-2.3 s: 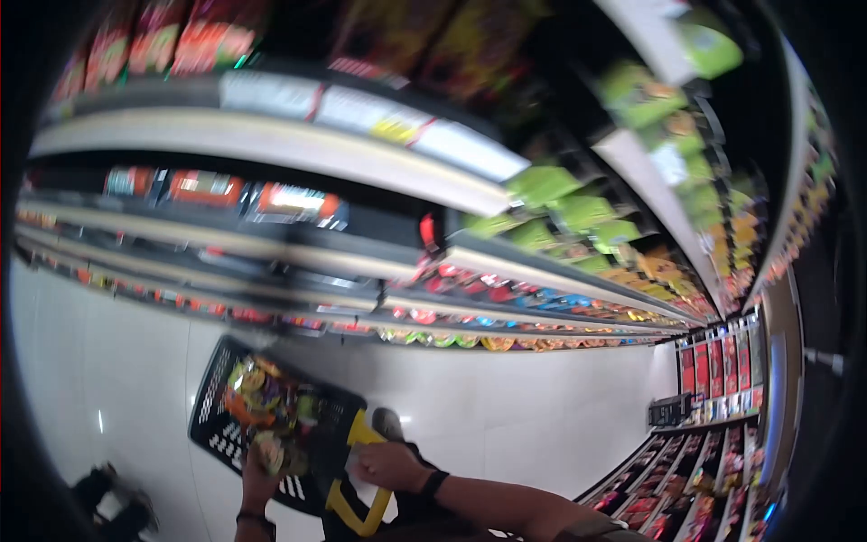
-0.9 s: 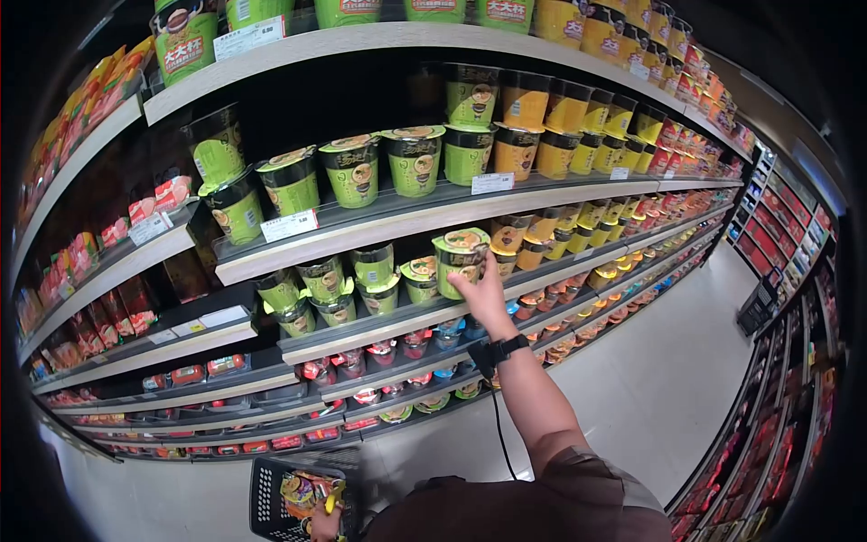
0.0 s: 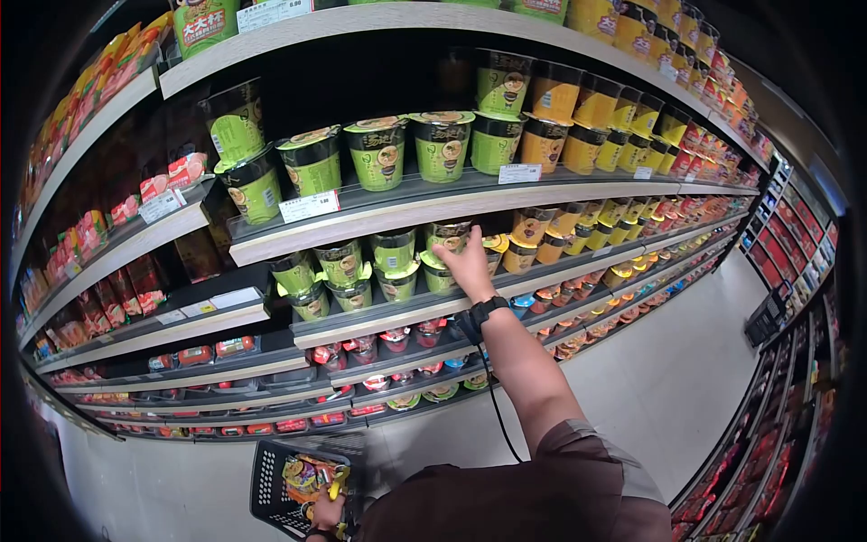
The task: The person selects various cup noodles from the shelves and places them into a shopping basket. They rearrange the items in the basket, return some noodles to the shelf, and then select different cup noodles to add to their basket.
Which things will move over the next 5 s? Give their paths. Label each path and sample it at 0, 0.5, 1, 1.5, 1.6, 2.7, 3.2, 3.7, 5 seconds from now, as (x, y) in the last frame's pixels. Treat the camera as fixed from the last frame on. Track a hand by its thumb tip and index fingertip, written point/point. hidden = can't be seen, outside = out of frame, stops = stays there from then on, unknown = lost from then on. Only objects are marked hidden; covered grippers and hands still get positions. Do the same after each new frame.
black shopping basket with yellow handle: (301, 491) (299, 488) (296, 490) (294, 488) (288, 489) (273, 472) (287, 470) (292, 469) (268, 471)
green noodle cup with black rim: (450, 244) (447, 243) (445, 242) (405, 259) stops
green noodle cup with black rim: hidden hidden hidden hidden hidden (323, 474) (328, 472) (321, 468) (255, 477)
left hand: (343, 494)/(331, 486) (342, 494)/(332, 486) (343, 493)/(335, 485) (344, 494)/(333, 485) (343, 494)/(337, 488) (328, 496)/(330, 499) (344, 488)/(328, 483) (343, 477)/(331, 477) (273, 483)/(267, 461)
right hand: (437, 246)/(464, 227) (447, 255)/(480, 228) (446, 257)/(472, 231) (428, 326)/(425, 317) (371, 394)/(367, 391) (323, 493)/(322, 493) (326, 493)/(323, 494) (325, 492)/(321, 493) (303, 501)/(298, 486)

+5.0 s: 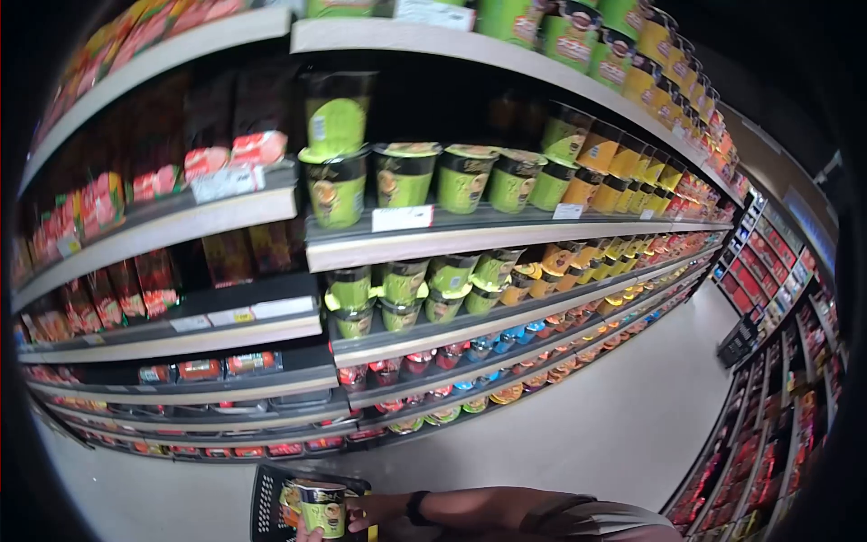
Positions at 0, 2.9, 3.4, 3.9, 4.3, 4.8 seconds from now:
black shopping basket with yellow handle: (305, 501) hidden (318, 525) (300, 525) (288, 516) (291, 502)
green noodle cup with black rim: (322, 511) (411, 116) stops

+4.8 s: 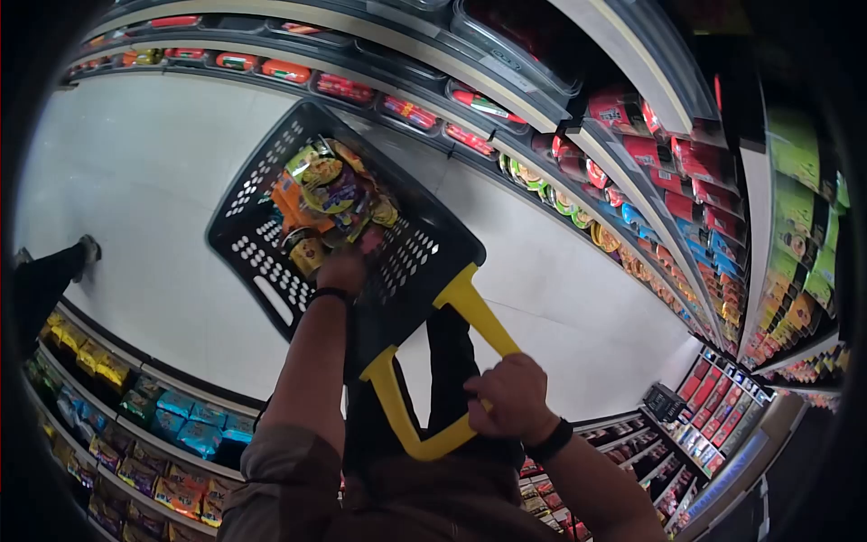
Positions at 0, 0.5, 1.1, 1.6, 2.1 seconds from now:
black shopping basket with yellow handle: (341, 233) (352, 211) (358, 206) (358, 211) (380, 280)
left hand: (361, 263)/(357, 258) (344, 245)/(339, 237) (354, 247)/(342, 238) (352, 256)/(338, 233) (355, 349)/(327, 286)
right hand: (473, 397)/(474, 389) (476, 396)/(472, 386) (485, 384)/(476, 375) (485, 391)/(477, 382) (470, 397)/(472, 381)

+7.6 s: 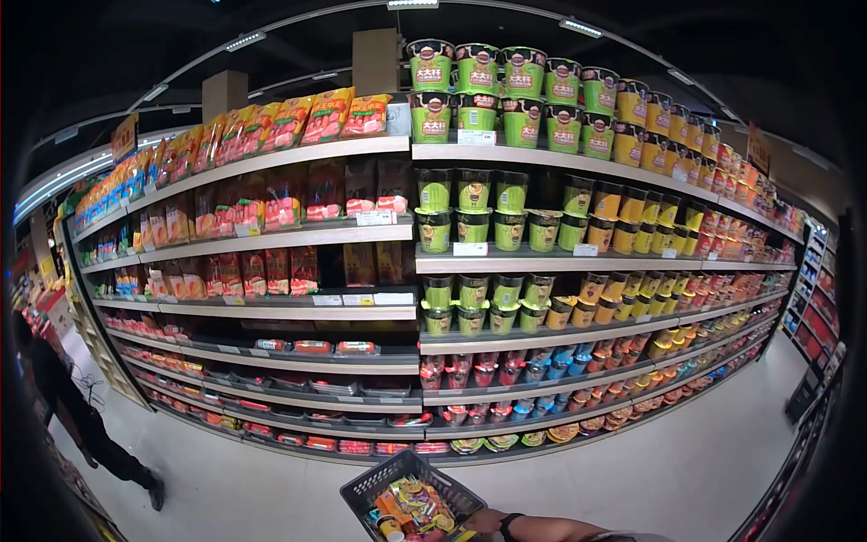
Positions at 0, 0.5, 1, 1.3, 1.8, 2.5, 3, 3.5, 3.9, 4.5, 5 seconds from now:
black shopping basket with yellow handle: hidden hidden hidden (438, 519) (433, 514) (432, 508) (431, 496) (439, 483) (434, 500) stops
yellow noodle cup with black rim: (390, 528) (390, 528) (390, 528) (390, 528) (390, 528) (390, 528) (390, 528) (390, 528) (390, 528) (416, 478) (419, 475)

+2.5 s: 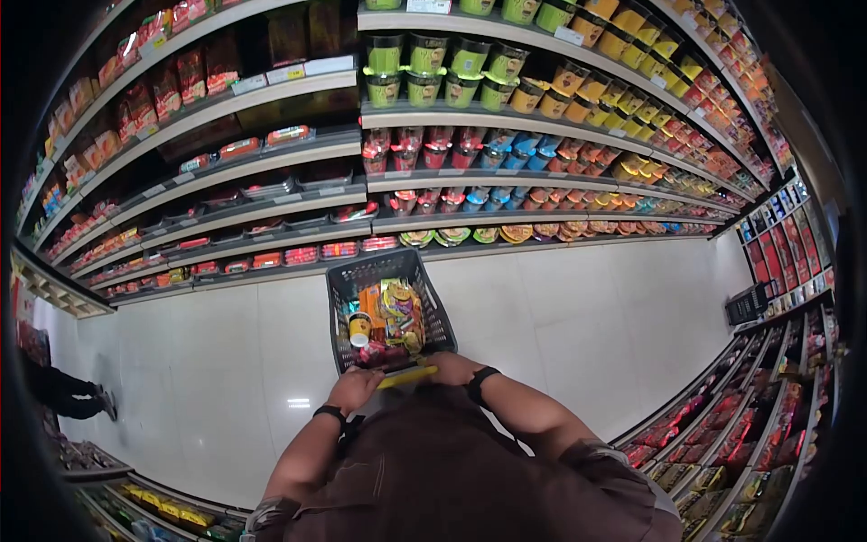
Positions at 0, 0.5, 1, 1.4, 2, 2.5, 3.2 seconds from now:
black shopping basket with yellow handle: (387, 314) (385, 300) (392, 283) (387, 305) stops
yellow noodle cup with black rim: (359, 329) (359, 329) (359, 329) (359, 329) (367, 274) (371, 269) (425, 157)
left hand: (379, 377)/(378, 378) (366, 362)/(364, 369) (378, 343)/(373, 352) (371, 314)/(363, 315) (363, 323)/(354, 315) (364, 322)/(358, 303) (380, 285)/(366, 267)
right hand: (421, 381)/(427, 372) (415, 375)/(416, 365) (463, 322)/(464, 326) (529, 361)/(529, 365) (520, 393)/(520, 398) (515, 392)/(514, 397) (514, 325)/(513, 335)

